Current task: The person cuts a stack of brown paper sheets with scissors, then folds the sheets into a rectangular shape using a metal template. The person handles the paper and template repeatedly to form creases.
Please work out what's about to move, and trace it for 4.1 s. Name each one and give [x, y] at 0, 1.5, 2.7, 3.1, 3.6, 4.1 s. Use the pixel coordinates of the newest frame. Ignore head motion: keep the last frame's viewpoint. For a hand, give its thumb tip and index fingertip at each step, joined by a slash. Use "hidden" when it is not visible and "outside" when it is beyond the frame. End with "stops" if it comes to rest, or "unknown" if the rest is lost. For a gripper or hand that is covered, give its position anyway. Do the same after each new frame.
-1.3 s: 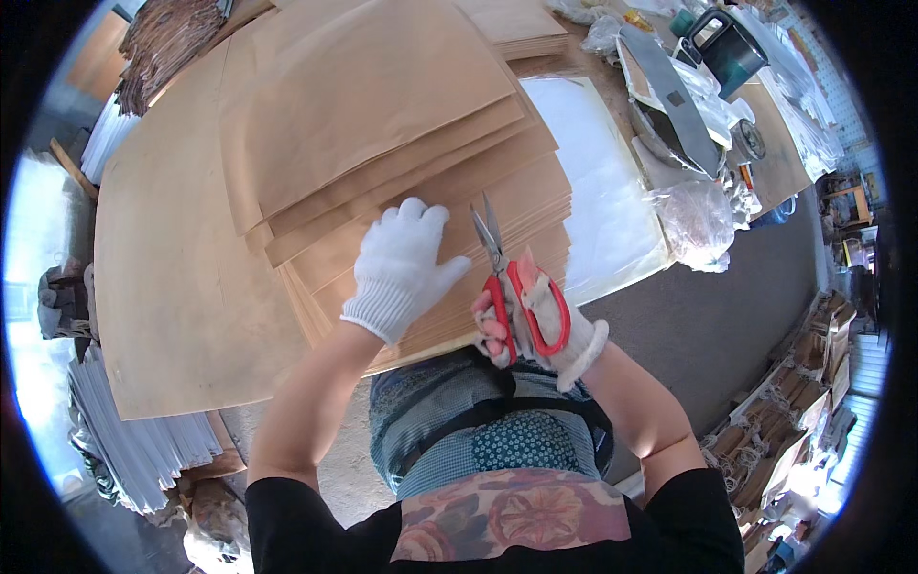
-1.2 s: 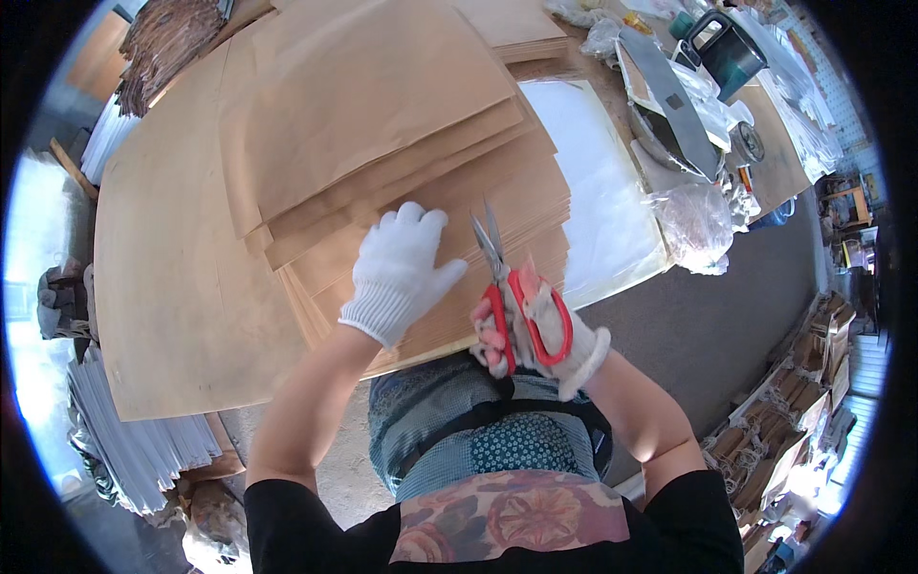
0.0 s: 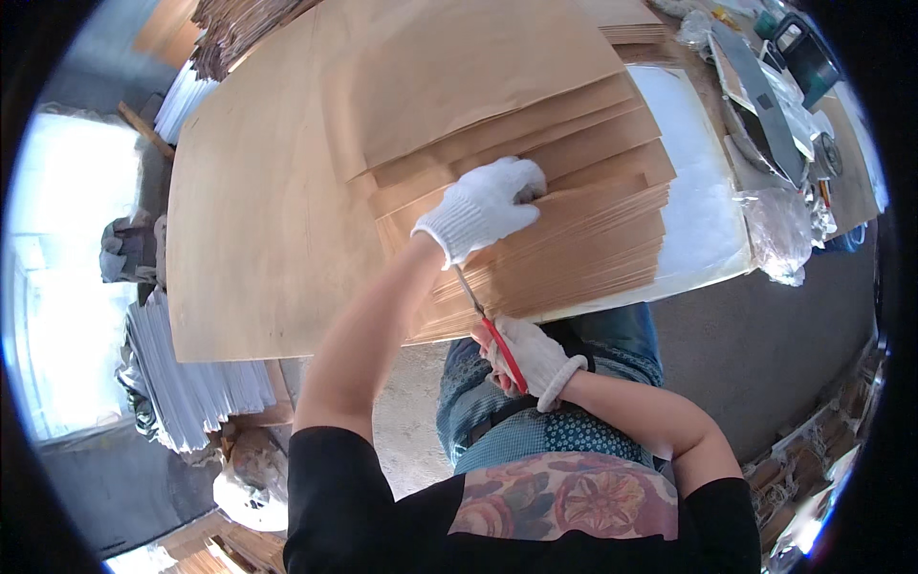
red-handled scissors: [485, 319] [480, 322] [638, 267] [479, 325] [603, 283] [651, 265]
right hand: [479, 336]/[486, 356] [473, 346]/[479, 361] [633, 262]/[621, 294] [472, 338]/[481, 361] [629, 261]/[575, 318] [652, 251]/[633, 291]

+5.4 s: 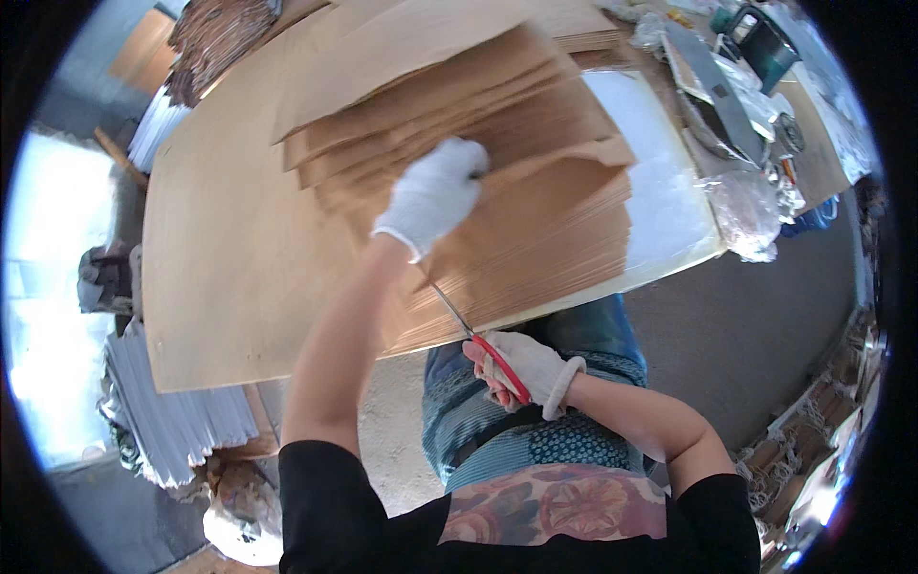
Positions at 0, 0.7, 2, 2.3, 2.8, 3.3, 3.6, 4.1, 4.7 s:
red-handled scissors: [476, 337] [604, 290] [579, 280] [598, 294] [503, 336] [524, 317] [577, 281] [600, 274] [593, 289]
stack of brown paper sheets: [459, 158] [475, 146] [463, 138] [473, 147] [463, 152] [469, 153] [470, 149] [477, 147] [476, 141]
left hand: [475, 180]/[476, 165] [516, 229]/[506, 209] [509, 224]/[502, 193] [516, 233]/[507, 204] [515, 227]/[507, 200] [473, 175]/[477, 164] [513, 237]/[509, 208] [523, 245]/[512, 216] [520, 240]/[507, 216]
right hand: [471, 345]/[480, 368] [610, 265]/[589, 311] [606, 249]/[553, 313] [612, 268]/[583, 317] [501, 343]/[498, 360] [525, 313]/[514, 350] [603, 253]/[552, 313] [619, 248]/[580, 301] [603, 270]/[575, 324]

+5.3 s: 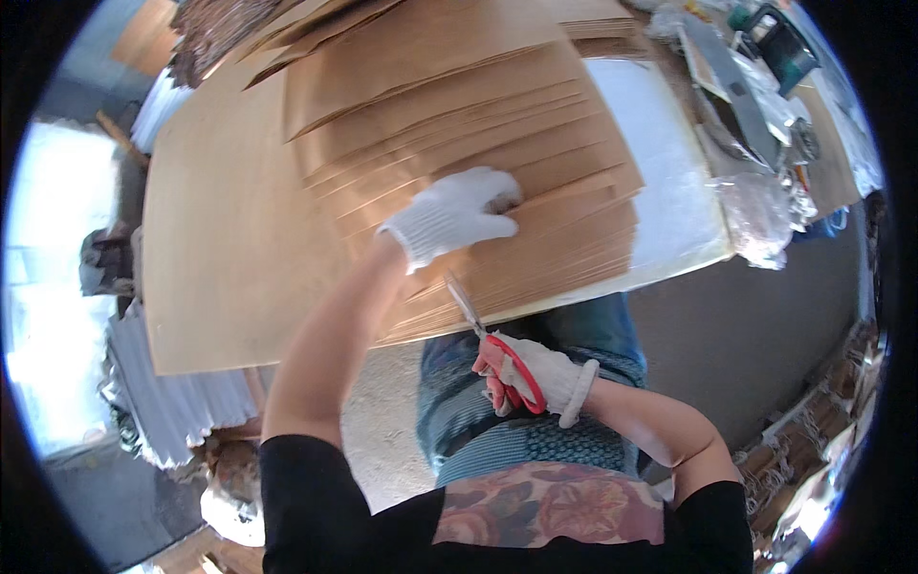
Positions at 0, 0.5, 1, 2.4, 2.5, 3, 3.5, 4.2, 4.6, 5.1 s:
red-handled scissors: [486, 337] [531, 310] [587, 300] [578, 278] [578, 285] [590, 293] [469, 342] [561, 240] [578, 239] [586, 271]
stack of brown paper sheets: [462, 143] [466, 146] [473, 143] [474, 141] [474, 142] [471, 146] [471, 146] [463, 109] [502, 133] [488, 145]
left hand: [515, 225]/[512, 198] [462, 157]/[472, 139] [522, 235]/[514, 205] [521, 236]/[516, 213] [522, 236]/[516, 214] [523, 229]/[514, 212] [512, 205]/[502, 198] [510, 231]/[481, 171] [551, 249]/[530, 190] [527, 250]/[513, 211]
right hand: [485, 343]/[483, 364] [534, 307]/[516, 350] [605, 277]/[569, 328] [602, 254]/[555, 314] [601, 262]/[558, 320] [592, 286]/[580, 324] [452, 348]/[471, 372] [559, 245]/[542, 265] [576, 229]/[556, 254] [596, 270]/[563, 298]

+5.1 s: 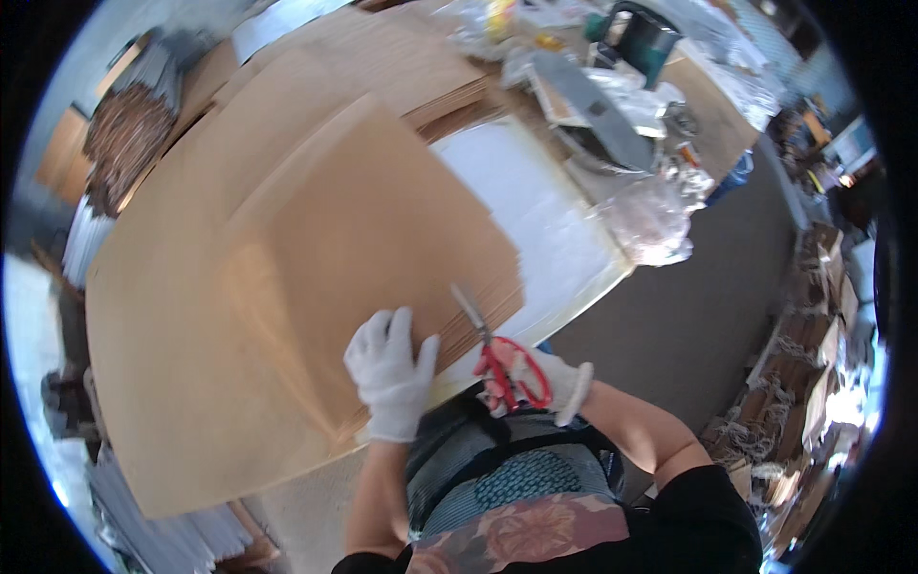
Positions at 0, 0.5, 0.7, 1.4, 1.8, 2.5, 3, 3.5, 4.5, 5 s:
red-handled scissors: [491, 344] [490, 353] [518, 360] [399, 433] [458, 394] [529, 319] [399, 436] [482, 384] [409, 448] [460, 408]
left hand: [432, 343]/[408, 314] [431, 336]/[404, 309] [419, 337]/[403, 308] [419, 339]/[406, 304] [364, 306]/[372, 293] [415, 337]/[408, 313] [420, 335]/[412, 308] [385, 324]/[388, 301] [417, 345]/[412, 317] [372, 304]/[375, 296]
right hand: [497, 342]/[479, 373] [503, 341]/[483, 393] [514, 352]/[512, 385] [393, 448]/[412, 463] [459, 389]/[455, 429] [526, 318]/[527, 355] [398, 451]/[410, 466] [492, 358]/[466, 421] [409, 454]/[419, 476] [459, 399]/[450, 444]

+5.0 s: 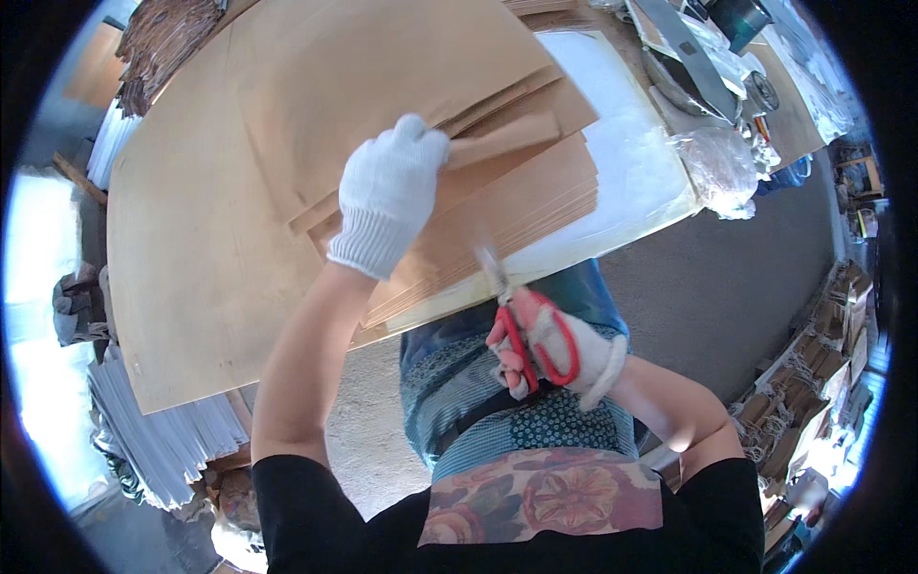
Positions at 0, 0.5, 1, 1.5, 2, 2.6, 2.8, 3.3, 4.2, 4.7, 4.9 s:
red-handled scissors: [512, 303] [569, 285] [486, 336] [436, 359] [426, 349] [503, 290] [556, 262] [558, 224] [603, 225] [511, 289] [447, 306]
stack of brown paper sheets: [419, 129] [423, 132] [418, 142] [415, 142] [421, 136] [418, 133] [416, 130] [429, 105] [439, 108] [432, 110] [422, 118]
left hand: [432, 173]/[437, 165] [479, 223]/[473, 206] [476, 228]/[474, 198] [472, 221]/[469, 198] [463, 216]/[457, 200] [445, 197]/[436, 162] [476, 263]/[484, 237] [496, 210]/[480, 176] [470, 196]/[467, 168] [473, 189]/[471, 164] [475, 198]/[472, 163]
right hand: [515, 291]/[490, 344] [587, 258]/[557, 314] [481, 334]/[484, 371] [423, 376]/[442, 399] [422, 363]/[429, 378] [495, 300]/[497, 325] [545, 265]/[545, 297] [576, 200]/[541, 264] [606, 208]/[592, 251] [511, 285]/[509, 320] [437, 326]/[450, 346]

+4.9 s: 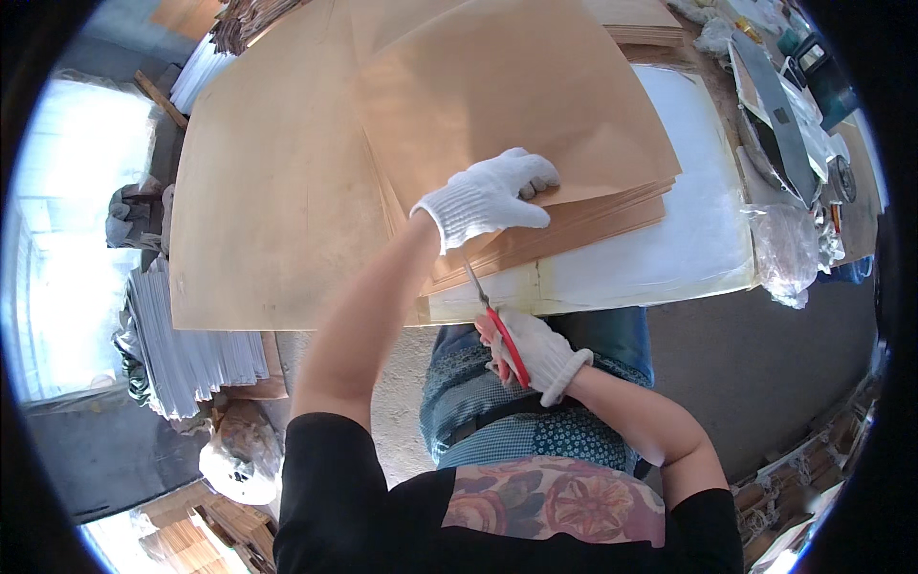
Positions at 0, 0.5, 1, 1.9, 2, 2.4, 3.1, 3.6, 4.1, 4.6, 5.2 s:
red-handled scissors: [491, 311] [598, 278] [650, 268] [533, 315] [580, 294] [613, 269] [663, 248] [482, 317] [605, 280] [623, 282] [659, 250]
left hand: [543, 217]/[548, 182] [519, 184]/[532, 167] [551, 210]/[550, 188] [513, 155]/[522, 148] [510, 157]/[521, 148] [556, 229]/[549, 195] [543, 216]/[545, 195] [546, 218]/[553, 196] [521, 190]/[540, 178] [558, 232]/[553, 202] [545, 218]/[546, 202]
right hand: [476, 328]/[483, 349] [618, 263]/[566, 313] [655, 251]/[630, 295] [527, 316]/[527, 353] [585, 282]/[553, 330] [637, 245]/[581, 303] [663, 241]/[646, 282] [469, 331]/[478, 354] [633, 256]/[569, 313] [645, 260]/[593, 316] [664, 244]/[643, 282]

